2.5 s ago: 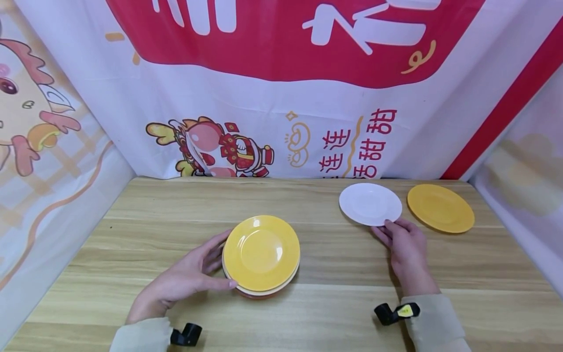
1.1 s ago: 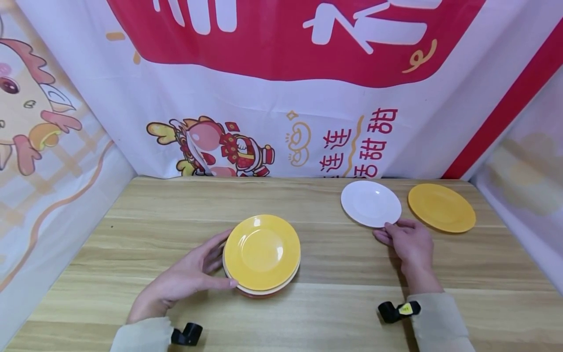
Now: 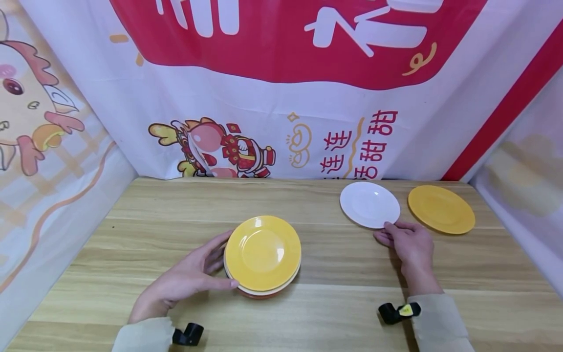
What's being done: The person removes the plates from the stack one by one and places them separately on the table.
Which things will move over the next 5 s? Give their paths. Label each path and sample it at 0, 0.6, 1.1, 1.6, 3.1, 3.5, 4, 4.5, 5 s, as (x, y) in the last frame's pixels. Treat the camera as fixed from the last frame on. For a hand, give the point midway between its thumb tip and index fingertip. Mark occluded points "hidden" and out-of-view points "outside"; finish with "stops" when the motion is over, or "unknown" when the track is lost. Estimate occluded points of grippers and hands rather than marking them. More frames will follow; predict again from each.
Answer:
small yellow plate: (263, 252) (263, 252) (263, 252) (263, 252) (263, 254) (265, 252) (270, 251) (275, 251) (278, 249)
right hand: (386, 221) (380, 216) (351, 217) (324, 226) (291, 249) (293, 247) (297, 243) (301, 238) (303, 236)

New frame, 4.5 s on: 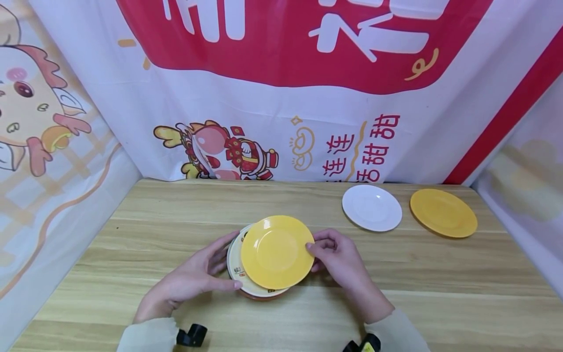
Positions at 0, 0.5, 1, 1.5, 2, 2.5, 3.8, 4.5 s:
small yellow plate: (278, 252) (280, 250) (283, 244) (286, 238) (287, 234) (290, 231) (300, 207) (303, 202)
right hand: (303, 240) (306, 238) (309, 234) (313, 230) (314, 229) (317, 227) (323, 212) (323, 210)

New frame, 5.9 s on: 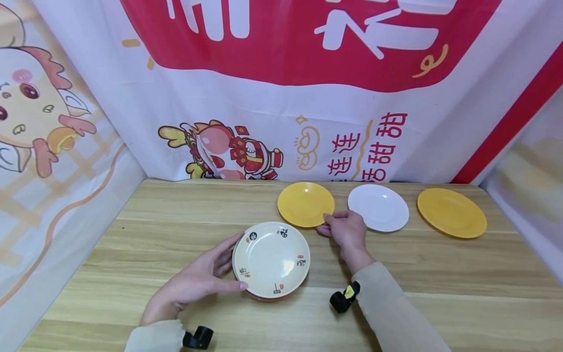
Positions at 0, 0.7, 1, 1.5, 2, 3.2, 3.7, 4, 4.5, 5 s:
right hand: (325, 214) (326, 215) (326, 215) (320, 212) (304, 229) (303, 245) stops

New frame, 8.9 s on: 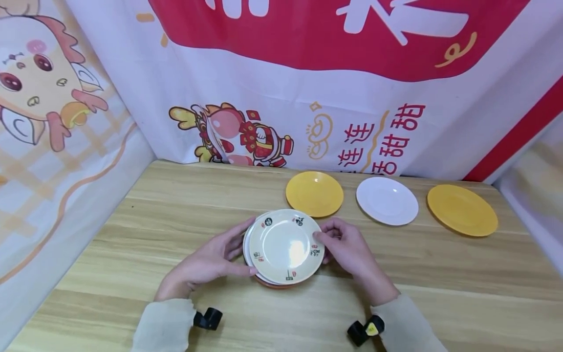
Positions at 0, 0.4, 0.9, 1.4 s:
cream patterned plate: (287, 246) (287, 246) (290, 245) (305, 236)
right hand: (312, 231) (311, 232) (314, 231) (330, 229)

